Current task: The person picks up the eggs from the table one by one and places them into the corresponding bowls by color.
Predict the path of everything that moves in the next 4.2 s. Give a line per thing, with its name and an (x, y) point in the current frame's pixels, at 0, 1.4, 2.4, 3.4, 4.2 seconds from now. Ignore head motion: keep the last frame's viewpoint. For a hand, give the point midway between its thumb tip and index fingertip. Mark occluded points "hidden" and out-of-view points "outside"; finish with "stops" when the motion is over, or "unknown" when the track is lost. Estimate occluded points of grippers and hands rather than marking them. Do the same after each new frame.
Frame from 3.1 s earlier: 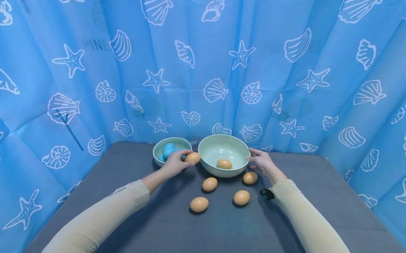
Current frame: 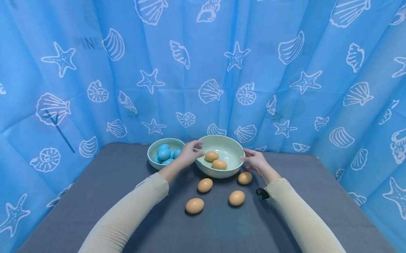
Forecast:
brown egg: (195, 205) (195, 205) (195, 206) (197, 188) (203, 164)
left hand: (208, 148) (200, 201) (201, 206) (204, 188) (209, 163)

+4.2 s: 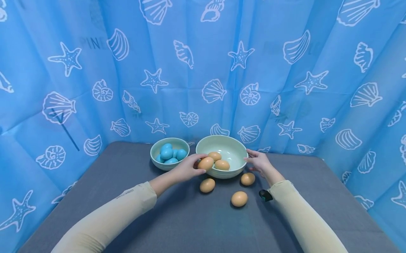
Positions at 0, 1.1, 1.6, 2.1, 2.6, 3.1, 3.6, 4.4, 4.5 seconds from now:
brown egg: (206, 164) (216, 155) (218, 161) (219, 165) (222, 168) (225, 166) stops
left hand: (212, 163) (221, 155) (223, 161) (221, 165) (221, 167) (222, 166) (222, 159) (207, 167) (207, 168)

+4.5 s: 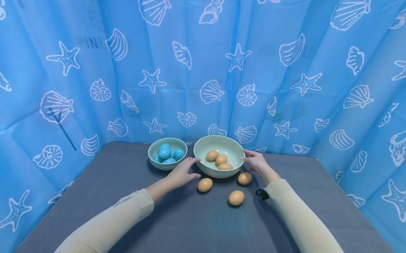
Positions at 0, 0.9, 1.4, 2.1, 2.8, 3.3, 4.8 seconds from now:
brown egg: (204, 185) (204, 185) (205, 184) (205, 185) (203, 179) (205, 165) (213, 163)
left hand: (204, 168) (205, 181) (209, 182) (210, 185) (209, 179) (211, 165) (216, 162)

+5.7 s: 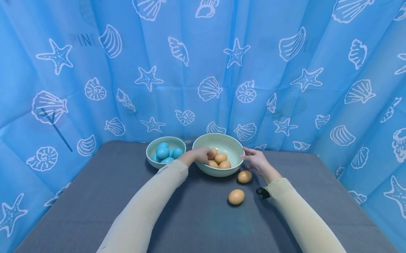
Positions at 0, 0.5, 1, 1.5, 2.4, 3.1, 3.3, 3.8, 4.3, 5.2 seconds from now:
brown egg: (236, 197) (236, 197) (236, 197) (236, 197) (237, 196) (232, 200) (228, 199) (221, 185) (216, 164) (209, 147)
left hand: (217, 161) (217, 156) (221, 176) (230, 188) (243, 196) (239, 201) (235, 199) (227, 185) (222, 164) (214, 147)

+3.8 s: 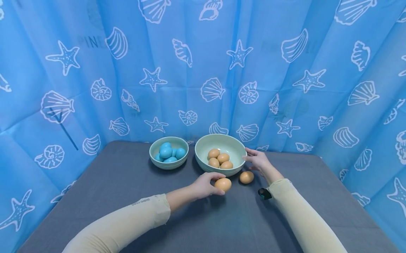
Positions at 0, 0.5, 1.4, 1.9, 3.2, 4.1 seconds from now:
brown egg: (223, 185) (218, 163) (211, 147) (210, 144) hidden (208, 152)
left hand: (229, 185) (225, 164) (216, 147) (213, 144) unknown

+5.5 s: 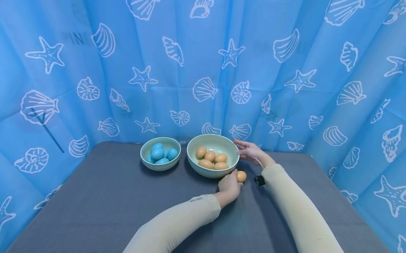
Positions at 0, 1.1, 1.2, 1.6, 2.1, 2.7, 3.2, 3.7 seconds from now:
brown egg: (240, 176) (239, 184) (237, 183) (231, 184) (219, 173) (209, 159) (208, 156) (215, 162)
left hand: (244, 176) (243, 183) (242, 183) (235, 183) (225, 174) (213, 159) (213, 155) (220, 162)

